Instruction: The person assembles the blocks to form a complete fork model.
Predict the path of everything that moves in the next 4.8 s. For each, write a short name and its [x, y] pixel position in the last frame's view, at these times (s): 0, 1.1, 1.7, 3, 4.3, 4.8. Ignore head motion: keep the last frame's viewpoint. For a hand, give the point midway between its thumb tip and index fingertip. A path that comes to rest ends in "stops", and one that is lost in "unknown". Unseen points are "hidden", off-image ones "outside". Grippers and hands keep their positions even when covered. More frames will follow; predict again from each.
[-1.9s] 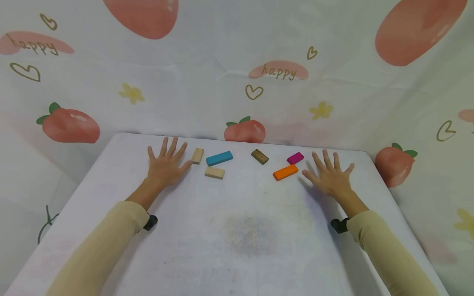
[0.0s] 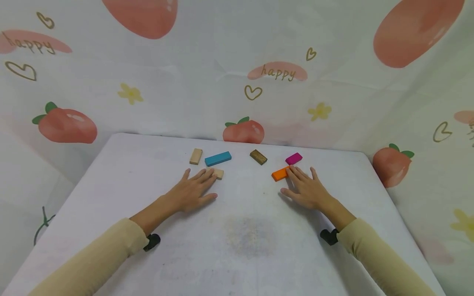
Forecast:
light wooden block: [216, 173] [227, 177] [238, 184] [246, 194] [255, 203] [255, 205]
orange block: [283, 173] hidden [267, 177] [263, 177] [256, 180] [255, 181]
left hand: [214, 186] [227, 190] [235, 197] [245, 207] [253, 216] [253, 217]

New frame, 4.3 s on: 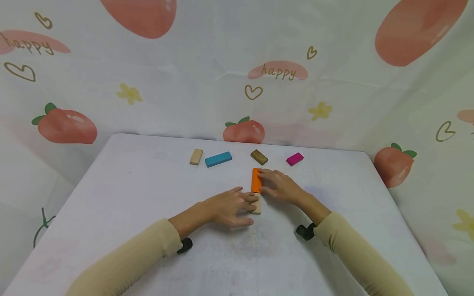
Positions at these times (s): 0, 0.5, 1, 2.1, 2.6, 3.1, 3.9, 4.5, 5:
blue block: [218, 159] [218, 159] [218, 159] [218, 159] [218, 159] [218, 159] [222, 159] [232, 162] [240, 166]
left hand: [253, 217] [254, 218] [253, 220] [250, 223] [242, 205] [218, 169] [218, 170] [227, 173] [235, 177]
right hand: [257, 184] [256, 185] [255, 187] [255, 189] [252, 200] stops

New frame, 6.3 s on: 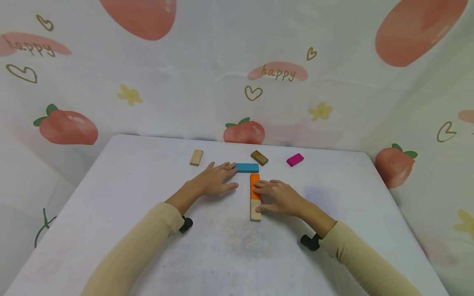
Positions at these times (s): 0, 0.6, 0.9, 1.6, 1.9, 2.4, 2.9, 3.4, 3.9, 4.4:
blue block: [246, 168] [248, 168] [251, 169] [253, 169] stops

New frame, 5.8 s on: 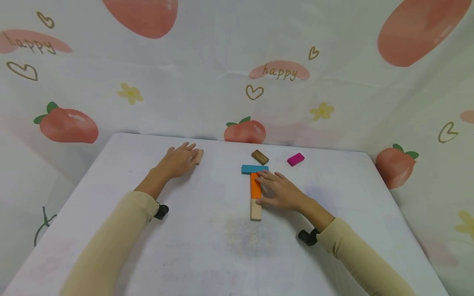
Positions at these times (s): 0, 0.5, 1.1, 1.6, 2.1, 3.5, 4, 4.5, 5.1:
light wooden block: [199, 156] [198, 156] [205, 156] [209, 156] [215, 155] [233, 156] [237, 157] [240, 157] [241, 157]
left hand: [194, 155] [191, 159] [204, 163] [204, 161] [214, 163] [234, 166] unknown

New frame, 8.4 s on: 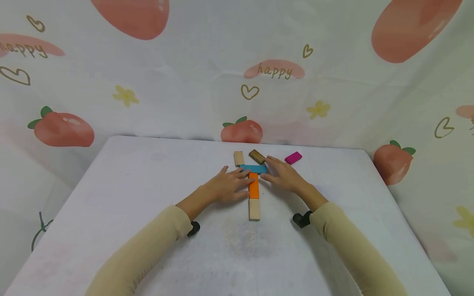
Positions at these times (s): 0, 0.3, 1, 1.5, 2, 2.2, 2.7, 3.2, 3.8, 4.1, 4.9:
right hand: [261, 168] [259, 166] [260, 167] [259, 165] [255, 161] [254, 162] [253, 165] [254, 166] [257, 160] [275, 158] [293, 161]

